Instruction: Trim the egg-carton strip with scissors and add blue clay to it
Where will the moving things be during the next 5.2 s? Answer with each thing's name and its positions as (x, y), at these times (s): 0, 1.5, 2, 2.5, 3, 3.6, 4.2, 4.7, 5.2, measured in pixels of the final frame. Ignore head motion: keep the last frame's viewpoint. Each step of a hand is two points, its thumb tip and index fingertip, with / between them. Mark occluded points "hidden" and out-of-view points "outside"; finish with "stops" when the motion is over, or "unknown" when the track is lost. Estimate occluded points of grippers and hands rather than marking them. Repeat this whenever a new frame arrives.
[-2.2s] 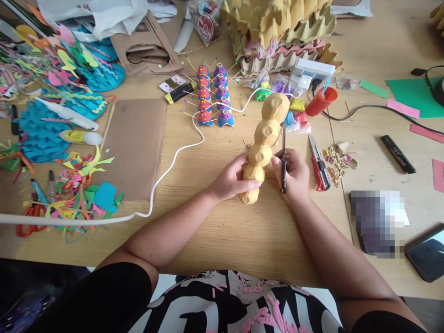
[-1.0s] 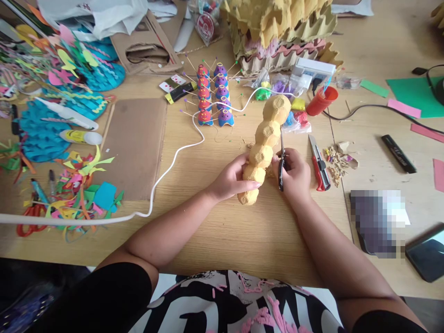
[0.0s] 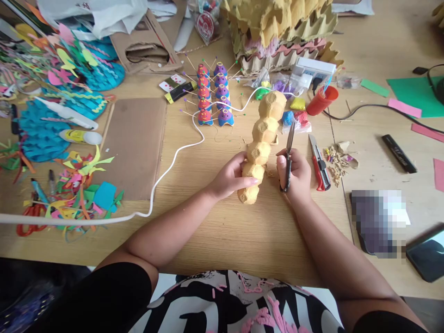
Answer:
yellow egg-carton strip: (262, 146) (259, 146) (261, 146) (263, 146) (280, 144) (281, 149) (290, 155) (294, 154) (302, 151)
black-handled scissors: (288, 157) (288, 158) (286, 160) (285, 162) (299, 156) (301, 155) (303, 153) (305, 151) (308, 151)
pile of yellow carton trimmings: hidden (273, 140) (273, 140) (273, 140) (273, 140) (273, 140) (259, 157) stops
left hand: (260, 182)/(259, 159) (260, 180)/(257, 158) (261, 181)/(259, 158) (261, 182)/(260, 157) (265, 187)/(263, 155) (259, 167)/(254, 174) (252, 164)/(253, 151) (248, 161)/(233, 140) (252, 168)/(248, 145)
right hand: (275, 155)/(277, 160) (278, 155)/(276, 160) (260, 167)/(276, 153) (261, 166)/(273, 156) (281, 158)/(284, 150) (287, 152)/(285, 151) (301, 145)/(287, 150) (304, 142)/(289, 154) (311, 143)/(302, 158)

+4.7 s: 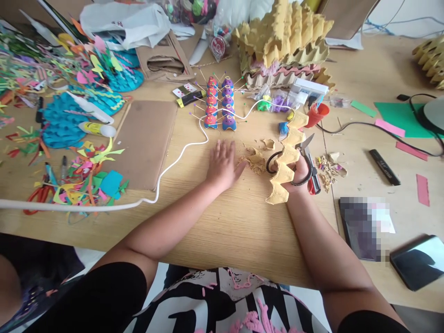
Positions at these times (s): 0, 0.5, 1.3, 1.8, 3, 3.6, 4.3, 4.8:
yellow egg-carton strip: (288, 157) (295, 156) (298, 154) hidden (299, 151) (291, 152) (278, 154) (233, 154)
pile of yellow carton trimmings: (258, 158) (259, 158) (258, 182) (253, 181) (261, 183) (261, 183) (279, 182) (292, 181)
left hand: (246, 163)/(234, 143) (249, 170)/(247, 148) (267, 174)/(276, 165) (204, 167)/(205, 148) (258, 204)/(253, 178) (220, 229)/(220, 195) unknown
right hand: (296, 147)/(284, 158) (302, 147)/(295, 162) (299, 145)/(297, 159) unknown

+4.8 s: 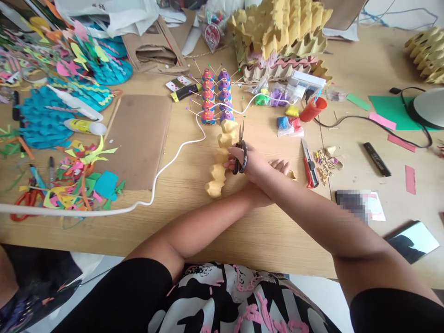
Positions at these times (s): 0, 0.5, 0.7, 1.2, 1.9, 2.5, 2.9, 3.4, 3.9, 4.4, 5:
yellow egg-carton strip: (234, 151) (199, 152) stops
black-handled scissors: (303, 153) (304, 151) (318, 174) (240, 196) (249, 190) (244, 193) (237, 185) (229, 187) (231, 187) stops
red utility knife: (309, 165) (309, 165) (309, 165) (309, 165) (312, 159) (267, 168) (249, 170) (244, 171) (245, 173) (246, 171) (246, 168)
pile of yellow carton trimmings: (291, 176) (286, 190) (282, 181) (283, 180) (283, 180) (283, 180) (283, 180) (288, 177) (318, 157) stops
left hand: (284, 185)/(286, 166) (286, 180)/(290, 159) (275, 178)/(280, 154) (252, 178)/(243, 153) (246, 176)/(248, 163) (237, 164)/(240, 174) (226, 152)/(233, 161) (218, 148)/(228, 156) (220, 149)/(228, 160) (221, 155)/(226, 160) (223, 156)/(228, 160)

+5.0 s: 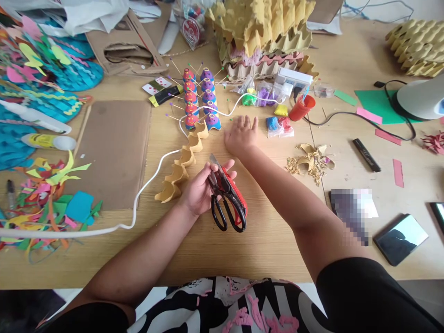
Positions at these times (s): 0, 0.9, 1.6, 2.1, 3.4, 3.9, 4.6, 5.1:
red utility knife: (231, 186) (233, 188) (234, 188) (233, 187) (234, 189) (235, 188) (232, 182) (308, 148)
pile of yellow carton trimmings: (302, 164) (302, 164) (302, 164) (302, 164) (312, 156) (310, 157) (316, 160) (316, 160)
left hand: (211, 164)/(215, 170) (214, 164)/(218, 173) (218, 165)/(220, 174) (218, 165)/(221, 174) (218, 165)/(221, 174) (219, 165)/(222, 174) (220, 167)/(226, 176) (222, 168)/(227, 177)
right hand: (226, 130)/(236, 118) (243, 140)/(255, 128) (254, 135)/(261, 124) (274, 163)/(281, 145) (294, 165)/(298, 145) (304, 150)/(319, 136) (236, 199)/(233, 200) (309, 166)/(309, 175)

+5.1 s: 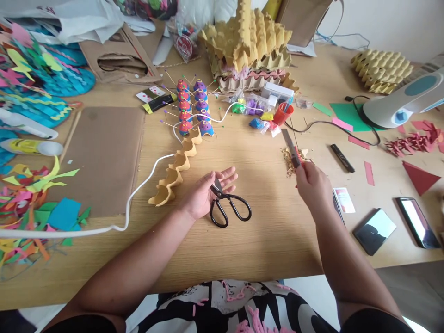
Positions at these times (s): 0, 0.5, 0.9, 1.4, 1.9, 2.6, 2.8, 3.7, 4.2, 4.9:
yellow egg-carton strip: (177, 167) (177, 167) (177, 167) (177, 167) (177, 167) (177, 167) (177, 167) (190, 160) (232, 176) (233, 184)
black-handled scissors: (226, 201) (227, 200) (221, 199) (304, 160) (304, 161) (307, 164) stops
red utility knife: (293, 153) (296, 157) (295, 169) stops
left hand: (216, 171)/(220, 180) (219, 175)/(225, 178) (217, 172)/(222, 176) (217, 179)/(231, 166) (210, 166)/(230, 165) (236, 175)/(255, 163) (261, 177)/(257, 158) (188, 177)/(203, 167) (229, 176)/(225, 163) (233, 180)/(237, 172)
right hand: (294, 168)/(294, 176) (283, 176)/(285, 167) (220, 211)/(223, 195) (298, 168)/(303, 156) (303, 160)/(302, 155) (244, 166)/(239, 147) (261, 170)/(247, 156) (266, 175)/(261, 168) (243, 182)/(238, 170) (239, 186)/(232, 174)

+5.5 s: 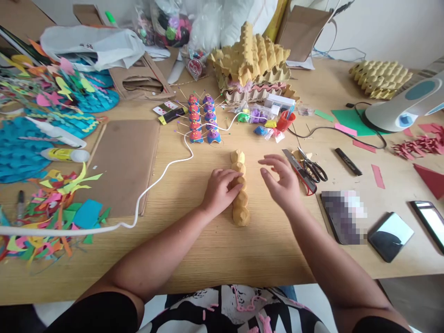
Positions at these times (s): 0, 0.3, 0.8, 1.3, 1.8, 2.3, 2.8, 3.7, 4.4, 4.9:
small bag of green clay: (243, 117) (243, 117) (243, 117) (243, 117) (243, 117) (243, 115) (265, 159) (258, 175) (272, 153) hidden
right hand: (261, 167)/(257, 162) (277, 133)/(273, 130) (254, 120)/(254, 120) (253, 114)/(253, 120) (253, 117)/(251, 121) (250, 110)/(250, 113) (274, 147)/(276, 154) (267, 158)/(269, 168) (272, 140)/(282, 145) (257, 132)/(262, 127)

